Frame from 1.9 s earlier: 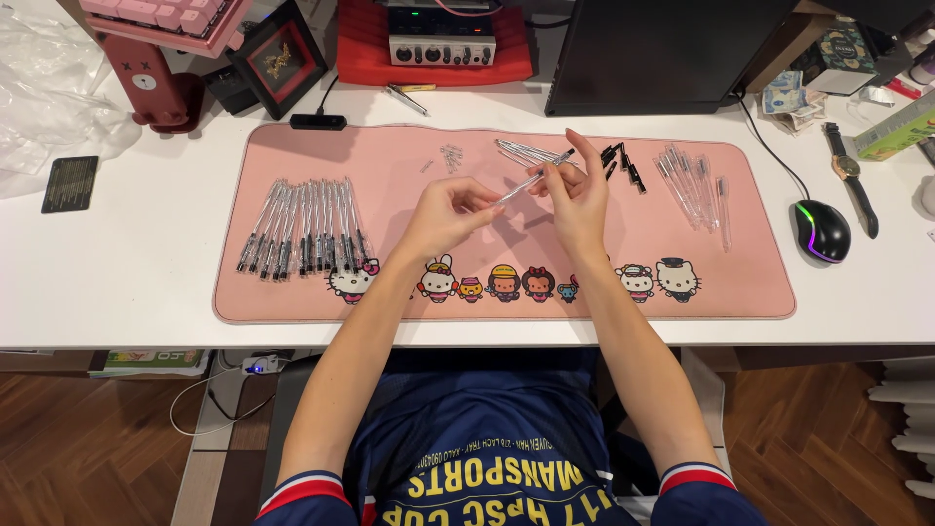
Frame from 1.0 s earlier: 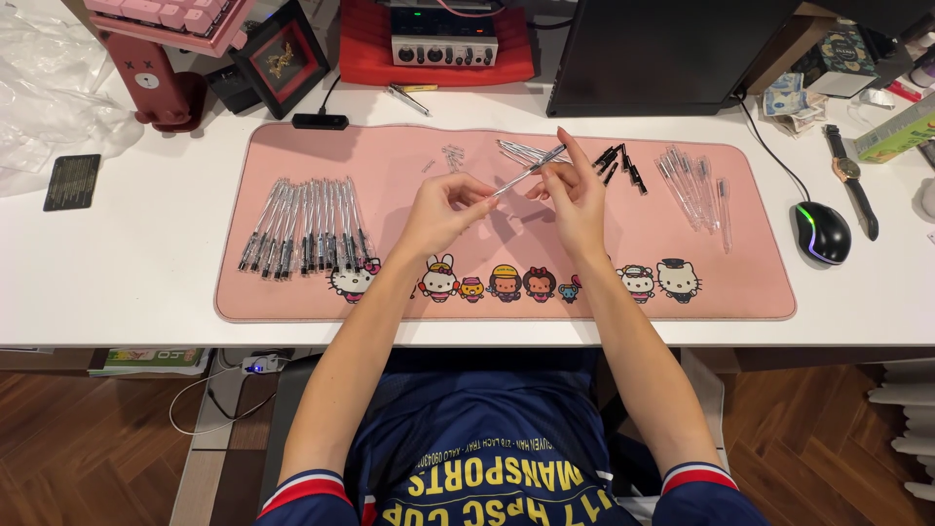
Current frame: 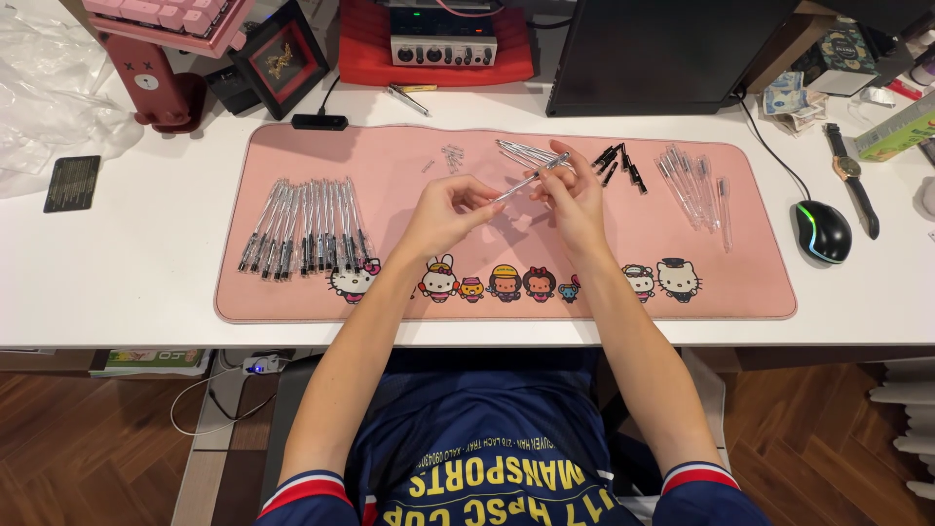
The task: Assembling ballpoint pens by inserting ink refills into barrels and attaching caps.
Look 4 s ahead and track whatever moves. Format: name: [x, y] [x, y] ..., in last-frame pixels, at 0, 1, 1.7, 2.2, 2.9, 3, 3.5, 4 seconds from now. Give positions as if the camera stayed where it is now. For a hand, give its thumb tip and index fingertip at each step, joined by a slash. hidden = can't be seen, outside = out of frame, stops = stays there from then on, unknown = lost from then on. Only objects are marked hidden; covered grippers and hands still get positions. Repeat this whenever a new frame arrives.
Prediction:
assembled clear pen with black cap: [529, 180] [513, 169] [514, 167] [513, 168] [524, 182] [515, 180] [242, 164] [253, 232]
left hand: [501, 208]/[498, 194] [469, 168]/[472, 170] [471, 168]/[470, 163] [470, 168]/[467, 167] [483, 208]/[491, 203] [475, 203]/[484, 198] [223, 201]/[209, 189] [238, 174]/[230, 165]
right hand: [543, 172]/[553, 143] [562, 159]/[559, 160] [563, 157]/[555, 157] [562, 158]/[555, 158] [567, 155]/[559, 150] [564, 159]/[556, 146] [532, 176]/[532, 156] [525, 180]/[524, 169]

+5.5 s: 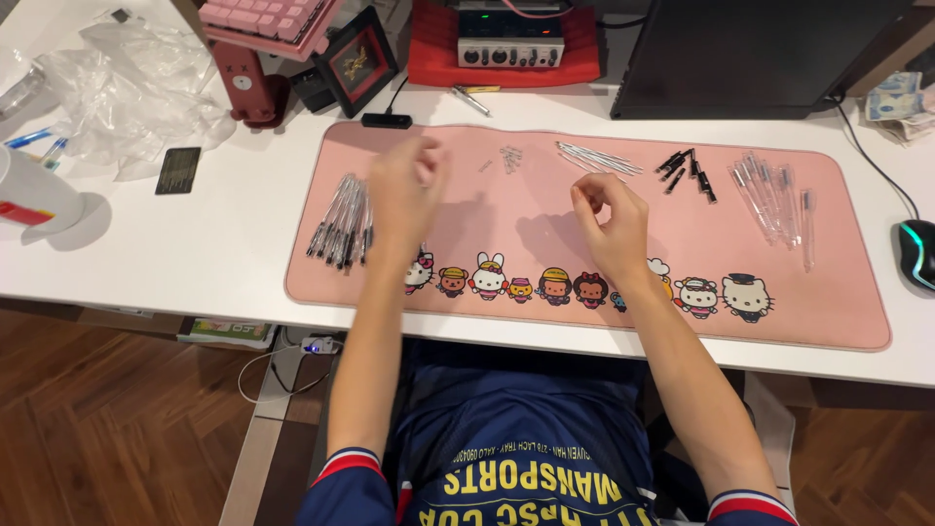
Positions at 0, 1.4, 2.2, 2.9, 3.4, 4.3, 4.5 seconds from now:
clear pen barrel: hidden hidden hidden [747, 168] [748, 159] [555, 166] [555, 156]
left hand: [446, 156]/[441, 146] [516, 190]/[510, 173] [527, 195]/[519, 182] [529, 194]/[522, 181] [530, 194]/[523, 183] [509, 155]/[517, 147] [505, 151]/[513, 146]
right hand: [575, 189]/[576, 187] [613, 196]/[620, 187] [755, 215]/[768, 217] [759, 189]/[770, 193] [762, 178]/[775, 174] [597, 176]/[596, 169] [614, 170]/[616, 161]

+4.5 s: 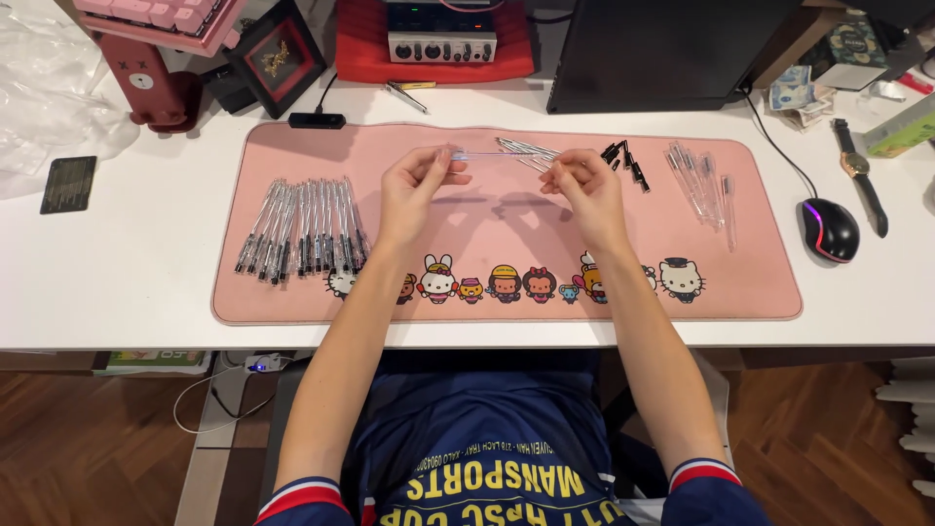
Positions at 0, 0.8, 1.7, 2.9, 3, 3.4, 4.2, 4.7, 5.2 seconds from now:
clear pen barrel: [497, 156] [406, 146] [384, 121] [468, 168] [466, 166] [466, 164] [468, 168] [478, 168] [442, 150]
small clear pen tip: hidden hidden hidden [544, 142] [544, 142] [539, 145] [524, 151] [514, 141] hidden
left hand: [446, 154]/[454, 148] [402, 145]/[421, 152] [382, 136]/[411, 130] [458, 167]/[461, 161] [458, 166]/[460, 161] [455, 164]/[458, 157] [460, 168]/[461, 163] [469, 181]/[468, 170] [429, 151]/[429, 146]
right hand: [554, 168]/[556, 159] [495, 217]/[494, 205] [414, 170]/[418, 165] [548, 143]/[546, 141] [546, 146]/[545, 143] [542, 149]/[542, 145] [526, 153]/[528, 153] [519, 158]/[518, 135] [555, 140]/[553, 136]

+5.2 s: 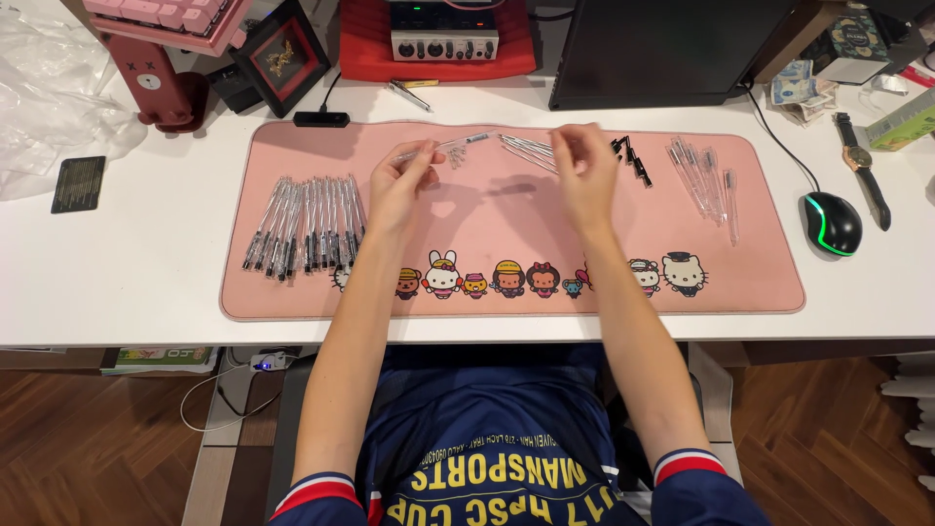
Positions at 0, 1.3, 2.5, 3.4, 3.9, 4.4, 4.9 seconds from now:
clear pen barrel: [444, 146] [442, 147] [449, 149] [469, 157] [477, 159] [484, 162] [491, 165]
thin ink refill: hidden [548, 156] [542, 145] [524, 154] [514, 159] [507, 162] [501, 165]
left hand: [431, 147]/[432, 142] [425, 144]/[431, 146] [434, 148]/[436, 147] [428, 140]/[458, 150] [432, 144]/[463, 151] [437, 146]/[467, 153] [443, 149]/[473, 155]
right hand: [555, 134]/[554, 130] [555, 171]/[561, 175] [589, 136]/[577, 134] [570, 147]/[551, 144] [562, 154]/[558, 150] [555, 157]/[553, 153] [545, 163]/[546, 157]

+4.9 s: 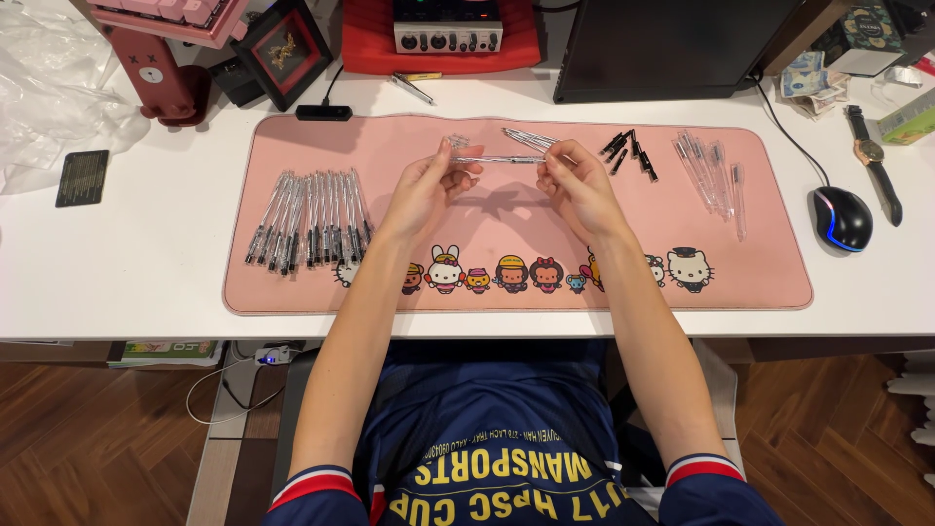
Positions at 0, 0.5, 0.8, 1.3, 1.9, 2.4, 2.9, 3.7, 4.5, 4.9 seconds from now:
clear pen barrel: [494, 159] [506, 164] [525, 170] [531, 180] [521, 159] [506, 153] [516, 164] [494, 148] stops
left hand: [446, 143]/[476, 150] [458, 150]/[490, 159] [483, 183]/[496, 194] [500, 197]/[507, 190] [477, 172]/[479, 162] [459, 152]/[461, 141] [481, 183]/[480, 167] [475, 172]/[473, 165] stops
right hand: [549, 157]/[550, 152] [562, 155]/[535, 164] [575, 146]/[530, 158] [580, 148]/[544, 164] [581, 143]/[548, 143] [560, 152]/[547, 143] [571, 149]/[559, 133] [566, 157]/[568, 149] [610, 170]/[617, 158] [609, 171]/[620, 169]

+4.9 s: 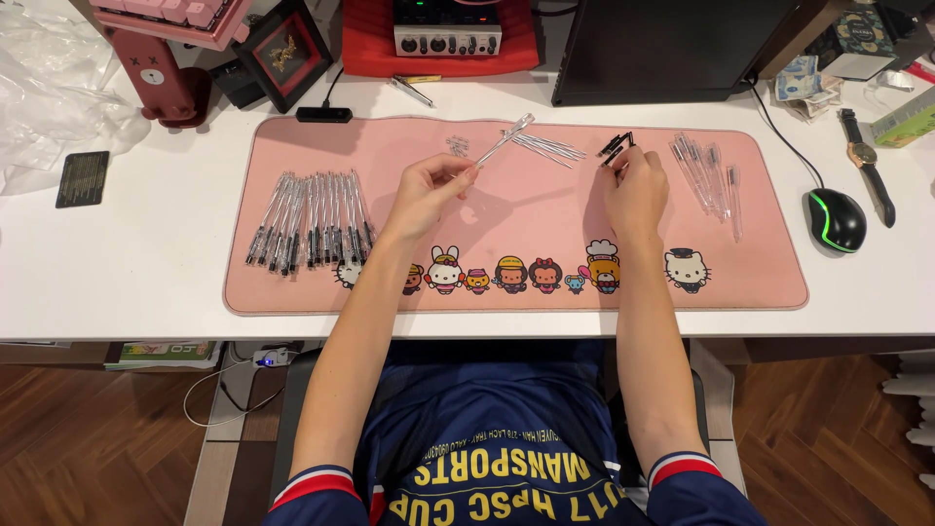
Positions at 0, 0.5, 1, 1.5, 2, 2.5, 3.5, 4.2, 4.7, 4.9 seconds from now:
clear pen barrel: [494, 148] [494, 147] [497, 147] [501, 158] [502, 160] [506, 163] stops
black pen cap: [619, 167] [620, 170] [602, 125] [583, 147] [570, 139] [569, 149] [556, 156] [535, 165] [527, 157] [527, 157]
right hand: [608, 173]/[618, 171] [617, 177]/[628, 169] [602, 145]/[608, 133] [607, 141]/[602, 140] [594, 143]/[596, 134] [595, 145]/[592, 137] [579, 153]/[579, 145] [556, 163]/[553, 153] [544, 167]/[546, 136] [543, 165]/[546, 131]

